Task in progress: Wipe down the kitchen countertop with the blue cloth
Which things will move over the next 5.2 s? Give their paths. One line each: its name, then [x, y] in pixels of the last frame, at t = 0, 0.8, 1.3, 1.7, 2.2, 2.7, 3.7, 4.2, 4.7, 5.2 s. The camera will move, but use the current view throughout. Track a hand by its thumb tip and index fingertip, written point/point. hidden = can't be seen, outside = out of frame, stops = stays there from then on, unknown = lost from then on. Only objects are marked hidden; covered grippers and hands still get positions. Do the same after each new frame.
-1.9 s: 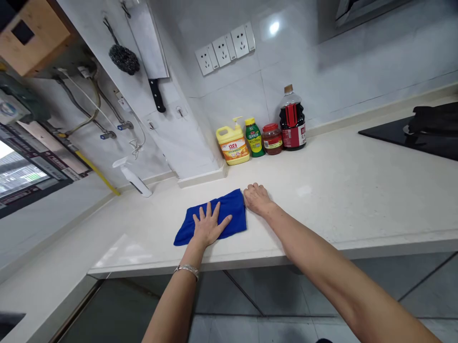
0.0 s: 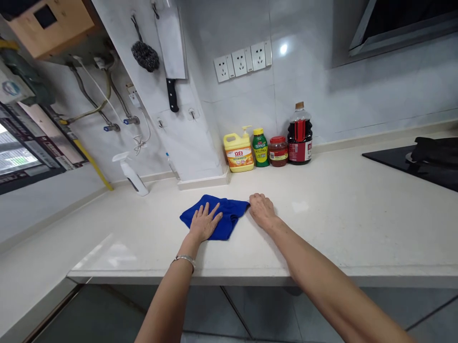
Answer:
blue cloth: [215, 216] [243, 228] [245, 226] [241, 226] [315, 221] [415, 211] [251, 200] [226, 236] [300, 229] [347, 204]
left hand: [220, 215]/[218, 205] [191, 236]/[198, 232] [158, 241]/[168, 245] [158, 243]/[168, 245] [158, 241]/[166, 245] [159, 239]/[167, 243] [159, 241]/[167, 246] [157, 241]/[166, 245] stops
right hand: [255, 205]/[250, 202] [230, 221]/[226, 211] [228, 225]/[227, 212] [211, 234]/[217, 218] [282, 222]/[279, 208] [353, 199]/[357, 188] [224, 205]/[231, 194] [200, 258]/[201, 235] [278, 232]/[269, 219] [319, 199]/[319, 188]

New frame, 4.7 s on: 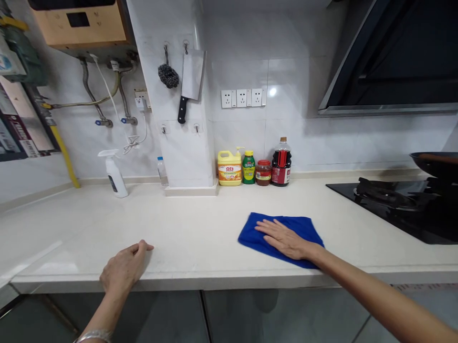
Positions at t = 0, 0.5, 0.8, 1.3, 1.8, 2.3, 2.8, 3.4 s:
blue cloth: [281, 237] [316, 222] [311, 216] [251, 215] [217, 234] [256, 250] [310, 252] [251, 266]
right hand: [264, 238]/[255, 229] [295, 216]/[295, 208] [287, 208]/[292, 203] [233, 211]/[238, 204] [199, 240]/[200, 226] [241, 261]/[232, 242] [297, 262]/[282, 242] [238, 286]/[222, 264]

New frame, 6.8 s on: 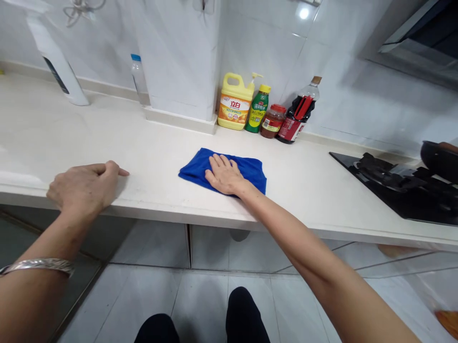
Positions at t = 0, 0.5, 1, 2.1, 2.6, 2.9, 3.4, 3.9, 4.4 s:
blue cloth: [225, 173] [235, 191] [254, 182] [246, 170] [237, 157] [236, 155] [235, 177] [236, 187] [237, 186]
left hand: [112, 165]/[115, 175] [111, 165]/[113, 172] [110, 166]/[116, 173] [115, 164]/[117, 175] [114, 165]/[121, 177] [115, 167]/[122, 178] [112, 167]/[121, 176] [206, 155]/[203, 147] [233, 180]/[227, 167]
right hand: [205, 171]/[210, 158] [214, 197]/[213, 176] [233, 180]/[233, 166] [226, 164]/[231, 155] [219, 149]/[225, 143] [218, 149]/[224, 142] [215, 174]/[218, 161] [214, 189]/[214, 171] [235, 183]/[237, 168]

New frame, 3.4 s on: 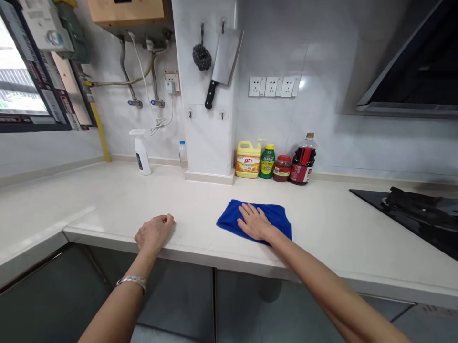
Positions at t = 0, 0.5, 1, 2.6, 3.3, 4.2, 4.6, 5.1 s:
blue cloth: [255, 221] [256, 230] [258, 230] [250, 223] hidden [195, 215] [194, 209] [188, 202]
left hand: [169, 217]/[172, 223] [230, 205]/[228, 199] [253, 224]/[247, 212] [240, 233]/[231, 217] unknown
right hand: [238, 219]/[240, 207] [237, 232]/[237, 216] [255, 227]/[257, 212] [268, 205]/[264, 198] [281, 200]/[279, 202] [282, 208]/[279, 208] [270, 214]/[265, 214] [268, 213]/[266, 213]

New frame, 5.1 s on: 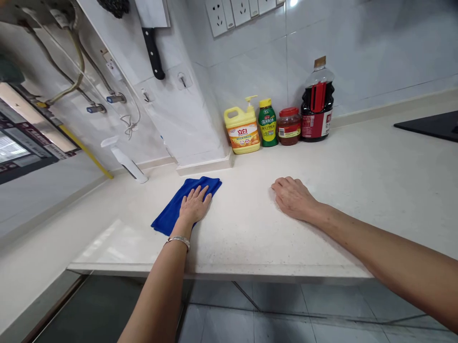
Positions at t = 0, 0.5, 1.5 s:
blue cloth: [182, 206] [177, 200] [194, 193]

